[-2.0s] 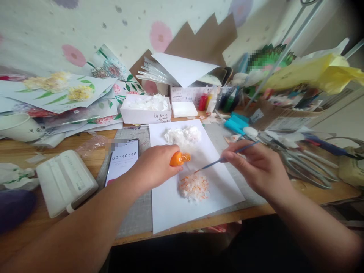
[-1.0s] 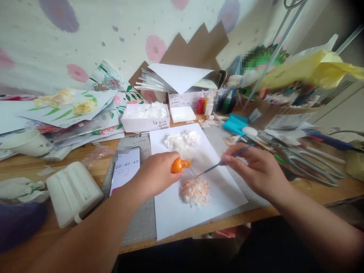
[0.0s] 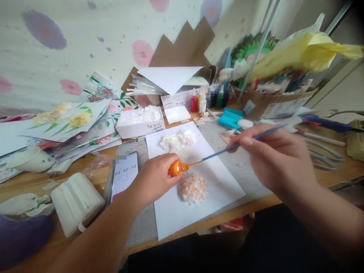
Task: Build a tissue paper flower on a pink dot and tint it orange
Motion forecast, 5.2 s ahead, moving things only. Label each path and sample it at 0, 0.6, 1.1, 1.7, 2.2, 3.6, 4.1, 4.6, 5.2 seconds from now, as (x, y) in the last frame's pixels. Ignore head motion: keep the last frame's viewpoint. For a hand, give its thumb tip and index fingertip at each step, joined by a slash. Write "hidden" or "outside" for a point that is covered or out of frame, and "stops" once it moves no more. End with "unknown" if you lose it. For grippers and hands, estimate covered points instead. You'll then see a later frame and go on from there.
thin blue paintbrush: (234, 146) (219, 157) (223, 155) (227, 155) (231, 154) (228, 156) (232, 156) (238, 154) (239, 158)
right hand: (241, 142)/(241, 144) (221, 153)/(222, 156) (222, 151)/(223, 155) (224, 153)/(225, 156) (229, 151)/(229, 154) (228, 155)/(227, 158) (231, 155)/(230, 158) (236, 152)/(238, 155) (237, 155)/(239, 159)

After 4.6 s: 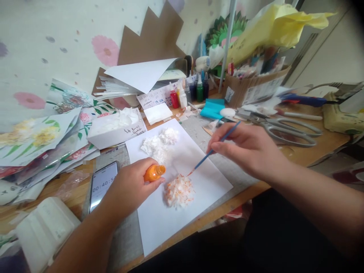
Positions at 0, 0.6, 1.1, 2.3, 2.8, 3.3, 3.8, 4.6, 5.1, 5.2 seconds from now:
thin blue paintbrush: (214, 149) (215, 154) (213, 158) (211, 161) (211, 162) (211, 163) (208, 158) (213, 159) (207, 174) (210, 173)
right hand: (211, 147)/(213, 151) (213, 151)/(215, 155) (211, 156)/(214, 161) (205, 159)/(209, 165) (203, 162)/(210, 167) (203, 160)/(209, 164) (201, 160)/(207, 162) (204, 159)/(210, 162) (201, 179)/(207, 178) (201, 180)/(207, 179)

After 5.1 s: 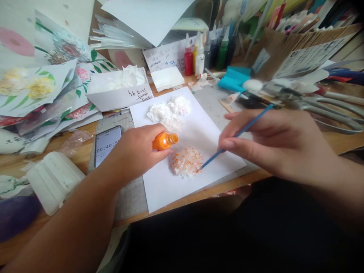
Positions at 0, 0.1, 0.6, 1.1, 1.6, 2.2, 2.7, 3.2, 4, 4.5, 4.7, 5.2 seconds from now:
thin blue paintbrush: (231, 142) (237, 140) (255, 129) (247, 120) (251, 115) (247, 155) (244, 154) (241, 160) (232, 164) (232, 166) (254, 147) (238, 128)
right hand: (224, 146)/(230, 146) (224, 147)/(231, 148) (247, 128)/(248, 132) (241, 122)/(235, 124) (242, 118)/(237, 119) (241, 162)/(236, 166) (238, 159)/(233, 163) (235, 165)/(227, 169) (228, 168)/(223, 174) (225, 172)/(218, 176) (249, 151)/(243, 152) (227, 139)/(223, 137)

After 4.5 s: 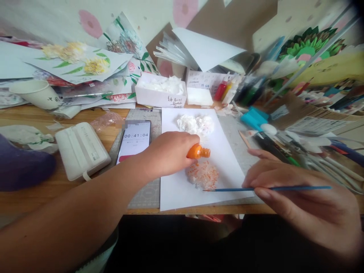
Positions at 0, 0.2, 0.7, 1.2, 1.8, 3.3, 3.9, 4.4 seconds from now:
thin blue paintbrush: (265, 189) (291, 180) (282, 163) (278, 154) (294, 162) (255, 195) (256, 192) (266, 192)
right hand: (254, 192)/(252, 193) (282, 181)/(282, 180) (269, 167)/(273, 165) (270, 158)/(273, 153) (294, 162)/(302, 159) (249, 198)/(246, 201) (248, 195)/(247, 196) (256, 190)/(254, 193)

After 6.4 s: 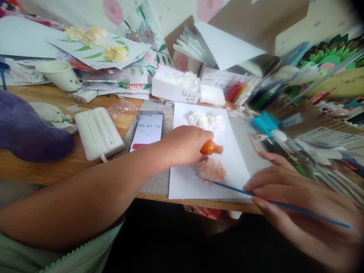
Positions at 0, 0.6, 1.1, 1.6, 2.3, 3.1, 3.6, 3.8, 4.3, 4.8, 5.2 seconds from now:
thin blue paintbrush: (272, 202) (268, 185) (267, 194) (270, 196) (277, 197) (276, 199) (321, 176) (332, 176) (328, 173) (281, 193) (279, 194)
right hand: (260, 203)/(257, 206) (262, 187)/(261, 189) (255, 195)/(252, 197) (258, 196)/(255, 200) (264, 196)/(260, 200) (268, 200)/(267, 205) (325, 181)/(346, 183) (310, 173)/(318, 176) (314, 174)/(328, 175) (269, 196)/(271, 196) (267, 191)/(270, 196)

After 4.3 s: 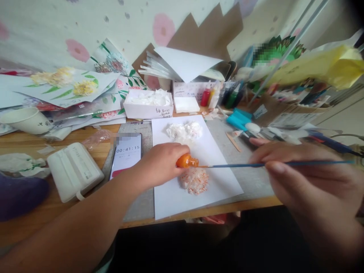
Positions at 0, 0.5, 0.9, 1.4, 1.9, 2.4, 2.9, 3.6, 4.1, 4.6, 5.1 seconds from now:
thin blue paintbrush: (270, 165) (244, 192) (241, 193) (242, 192) (247, 189) (246, 191) (244, 189) (246, 180) (239, 180) (243, 180) (241, 177)
right hand: (264, 167)/(268, 168) (239, 196)/(235, 197) (234, 193)/(233, 197) (239, 194)/(237, 199) (241, 193)/(240, 198) (240, 193)/(235, 198) (239, 194)/(236, 197) (241, 184)/(241, 183) (237, 185)/(236, 185) (240, 183)/(236, 181) (240, 182)/(237, 180)

